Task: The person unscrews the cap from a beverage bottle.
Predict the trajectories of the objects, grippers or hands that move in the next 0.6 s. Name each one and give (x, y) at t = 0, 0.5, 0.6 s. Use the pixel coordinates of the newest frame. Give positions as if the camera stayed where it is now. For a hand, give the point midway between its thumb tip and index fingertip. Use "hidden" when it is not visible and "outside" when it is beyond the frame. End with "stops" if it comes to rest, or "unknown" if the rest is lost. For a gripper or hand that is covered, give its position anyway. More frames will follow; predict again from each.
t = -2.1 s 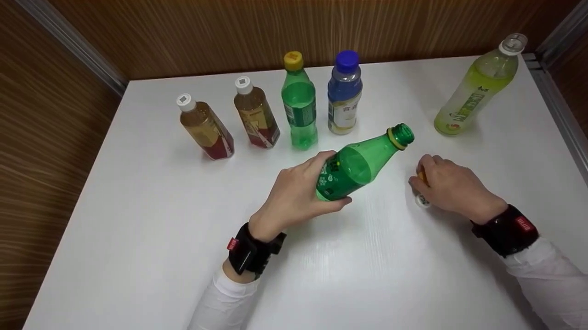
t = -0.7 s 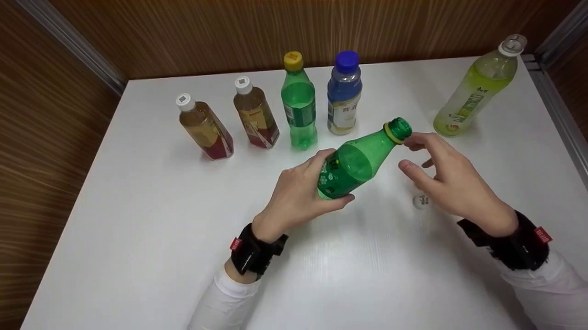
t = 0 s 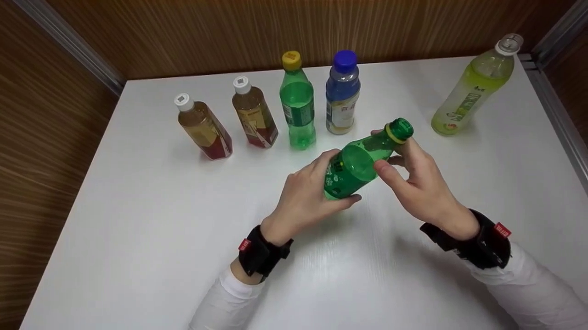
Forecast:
open green soda bottle with yellow neck ring: (356, 165) (371, 155) (381, 145)
right hand: (381, 144) (396, 125) (403, 118)

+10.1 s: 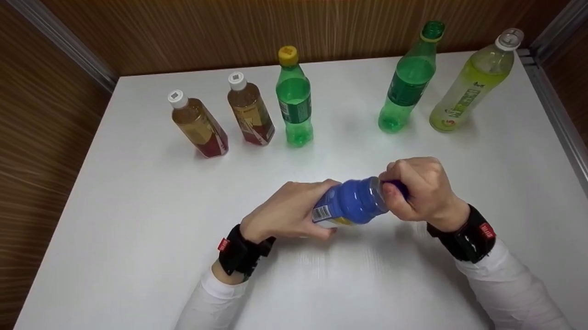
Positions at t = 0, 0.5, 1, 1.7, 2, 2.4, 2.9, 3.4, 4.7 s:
blue-labelled drink bottle: (348, 203) (346, 179) (347, 187) (347, 189) (347, 182) (348, 188) (349, 205) (349, 186) (349, 184)
blue bottle cap: (400, 188) (387, 163) (389, 166) (391, 170) (388, 166) (389, 166) (391, 166) (393, 167) (422, 134)
left hand: (345, 210) (337, 184) (341, 192) (342, 195) (338, 187) (341, 191) (345, 213) (344, 193) (344, 193)
right hand: (390, 179) (387, 145) (391, 159) (391, 153) (386, 151) (392, 156) (391, 169) (390, 150) (417, 129)

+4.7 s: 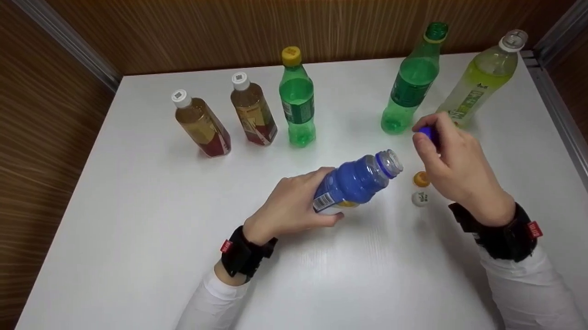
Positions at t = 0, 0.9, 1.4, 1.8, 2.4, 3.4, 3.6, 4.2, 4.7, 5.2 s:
blue-labelled drink bottle: (351, 184) (349, 178) (350, 178) (350, 178) (347, 174) (351, 135) (356, 123) (354, 106) stops
blue bottle cap: (425, 135) (419, 153) (417, 157) stops
right hand: (420, 130) (419, 151) (417, 155) (417, 156) (414, 135) (426, 138) (432, 136) stops

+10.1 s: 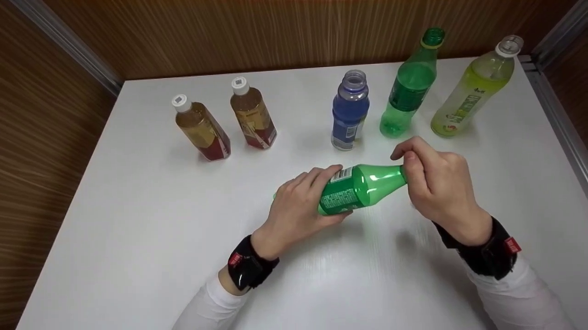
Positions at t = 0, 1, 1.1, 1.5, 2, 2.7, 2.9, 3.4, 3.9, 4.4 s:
green soda bottle with yellow cap: (349, 190) (355, 208) (354, 203) (352, 194) (352, 202) (351, 199) (347, 189) (351, 198) (353, 211) (347, 192)
left hand: (351, 190) (358, 213) (355, 205) (351, 194) (353, 204) (352, 201) (345, 190) (350, 199) (353, 213) (347, 193)
right hand: (409, 153) (417, 177) (413, 169) (410, 157) (412, 166) (409, 163) (406, 153) (411, 158) (414, 176) (415, 155)

